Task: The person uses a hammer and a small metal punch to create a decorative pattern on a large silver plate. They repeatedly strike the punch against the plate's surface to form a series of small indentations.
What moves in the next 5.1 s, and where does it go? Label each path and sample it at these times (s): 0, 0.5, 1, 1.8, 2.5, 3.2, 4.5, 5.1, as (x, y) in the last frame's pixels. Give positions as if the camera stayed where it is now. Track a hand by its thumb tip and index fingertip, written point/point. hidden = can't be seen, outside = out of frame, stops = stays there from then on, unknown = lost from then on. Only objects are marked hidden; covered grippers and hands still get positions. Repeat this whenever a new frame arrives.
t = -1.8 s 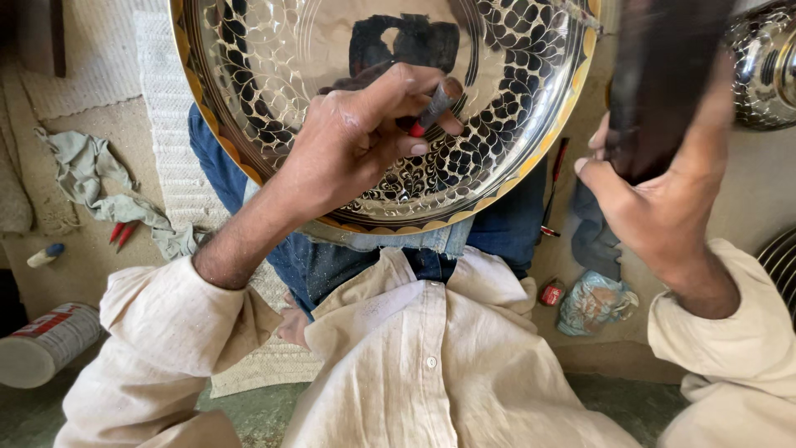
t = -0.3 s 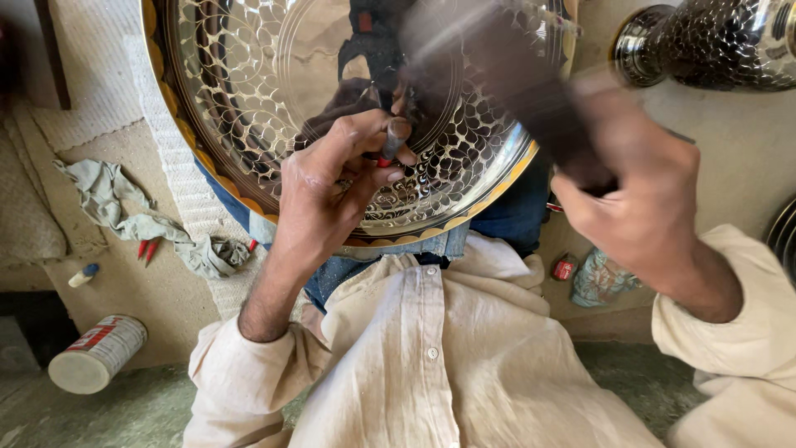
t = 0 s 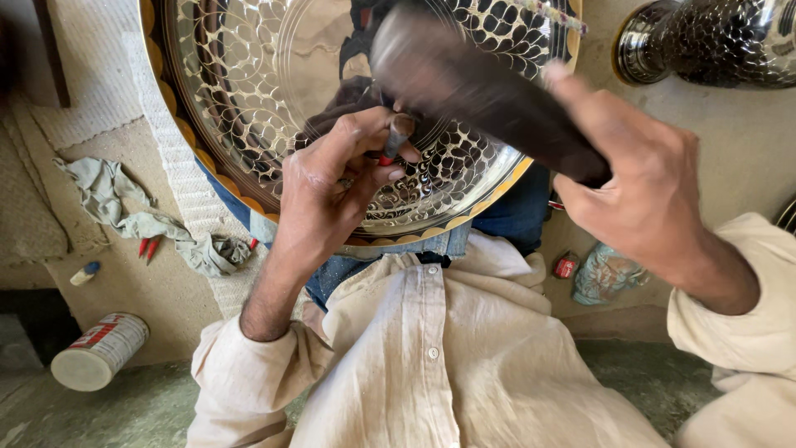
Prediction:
dark wooden mallet: (504, 106) (512, 82) (505, 114) (516, 127) (503, 103) (496, 90) (494, 80) (511, 126)
small metal punch with red band: (394, 142) (397, 140) (395, 147) (392, 151) (346, 132) (376, 142) (380, 145) (380, 156)
left hand: (393, 165)/(396, 118) (398, 164)/(401, 121) (398, 164)/(398, 122) (395, 163)/(397, 120) (374, 155)/(335, 107) (387, 162)/(371, 117) (384, 162)/(380, 116) (387, 165)/(381, 129)
right hand: (562, 153)/(553, 77) (565, 146)/(562, 68) (564, 148)/(532, 86) (559, 145)/(537, 81) (562, 137)/(527, 68) (554, 139)/(532, 78) (552, 130)/(539, 55) (556, 131)/(529, 69)

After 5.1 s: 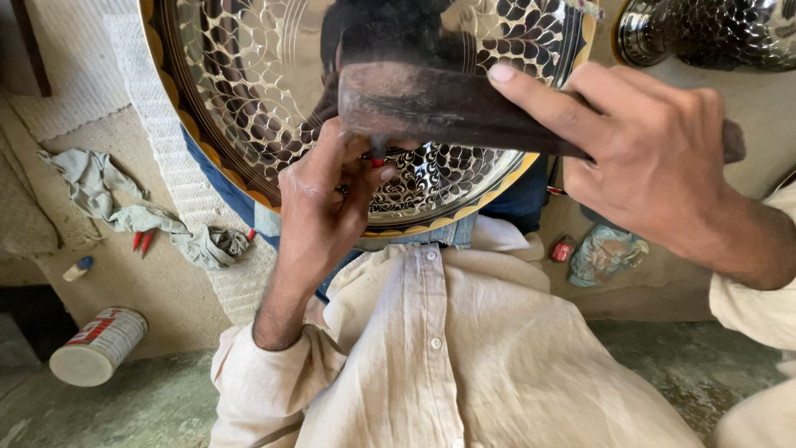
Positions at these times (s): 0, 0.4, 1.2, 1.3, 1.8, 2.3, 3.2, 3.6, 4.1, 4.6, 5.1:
dark wooden mallet: (516, 116) (501, 73) (481, 104) (488, 105) (489, 91) (488, 78) (487, 70) (488, 79) (506, 105) (611, 140) (678, 89)
small metal punch with red band: (378, 149) (371, 140) (349, 168) (348, 168) (348, 161) (353, 163) (355, 164) (356, 165) (347, 169) (389, 154) (397, 155)
left hand: (386, 158)/(379, 120) (377, 157)/(365, 111) (369, 188)/(325, 141) (369, 188)/(321, 138) (368, 184)/(325, 135) (369, 188)/(330, 136) (371, 191)/(332, 137) (371, 188)/(338, 136) (367, 181)/(335, 140) (401, 176)/(382, 124) (404, 181)/(389, 130)
right hand: (563, 119)/(539, 55) (574, 114)/(499, 74) (567, 115)/(463, 70) (557, 106)/(462, 70) (552, 124)/(464, 35) (559, 120)/(470, 42) (555, 115)/(462, 27) (559, 125)/(469, 33) (577, 129)/(497, 68) (523, 183)/(572, 147) (596, 159)/(659, 87)

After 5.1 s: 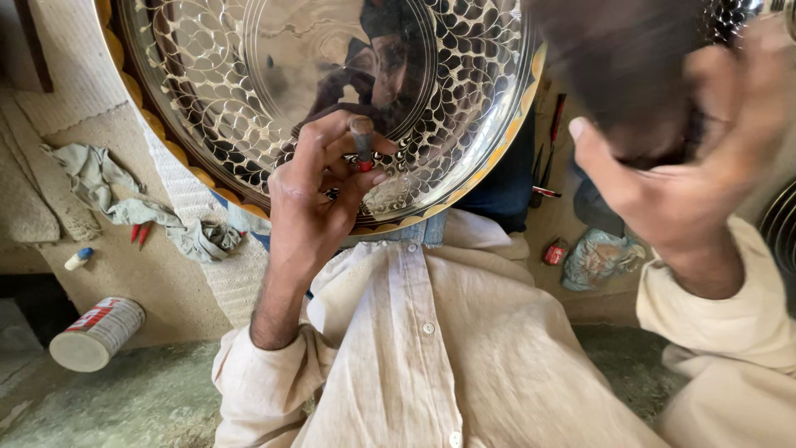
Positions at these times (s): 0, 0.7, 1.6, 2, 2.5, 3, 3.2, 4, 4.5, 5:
dark wooden mallet: (634, 75) (494, 107) (491, 64) (486, 73) (498, 110) (487, 84) (513, 61) (507, 71) (481, 102) (524, 65)
small metal punch with red band: (363, 146) (360, 147) (361, 144) (360, 145) (356, 149) (345, 136) (361, 144) (355, 135) (356, 140) (361, 135)
left hand: (373, 172)/(353, 120) (371, 165)/(349, 116) (363, 167)/(353, 119) (363, 166)/(355, 121) (363, 167)/(353, 121) (362, 164)/(333, 116) (372, 162)/(357, 120) (369, 156)/(352, 111) (365, 152)/(351, 111) (362, 153)/(351, 105)
right hand: (562, 149)/(611, 71) (559, 120)/(490, 71) (549, 120)/(517, 17) (575, 119)/(500, 74) (564, 121)/(493, 76) (560, 111)/(513, 44) (601, 104)/(583, 34) (539, 126)/(512, 44) (561, 111)/(481, 64) (532, 130)/(497, 51)

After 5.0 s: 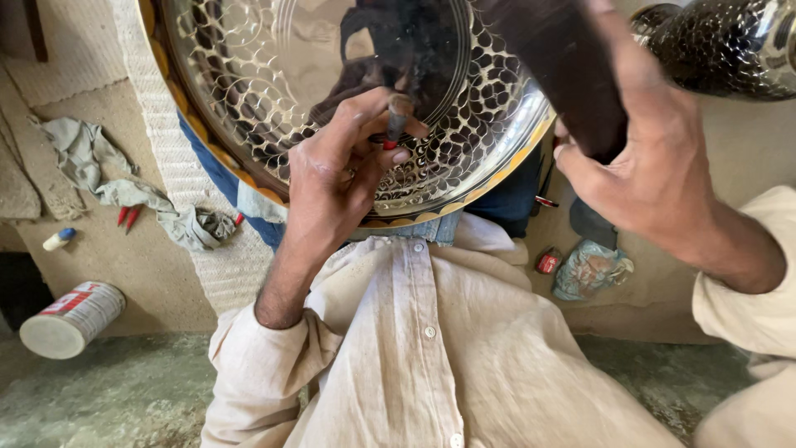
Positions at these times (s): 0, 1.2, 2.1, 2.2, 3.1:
dark wooden mallet: (572, 68) (509, 87) (514, 79) (559, 40) (511, 92)
small metal punch with red band: (396, 126) (373, 130) (387, 136) (388, 133) (382, 137)
left hand: (393, 145)/(392, 94) (380, 145)/(376, 105) (403, 164)/(380, 110) (404, 166)/(385, 111) (402, 152)/(375, 115)
right hand: (566, 134)/(556, 51) (560, 151)/(553, 51) (582, 109)/(523, 22) (583, 112)/(508, 37) (583, 105)/(502, 52)

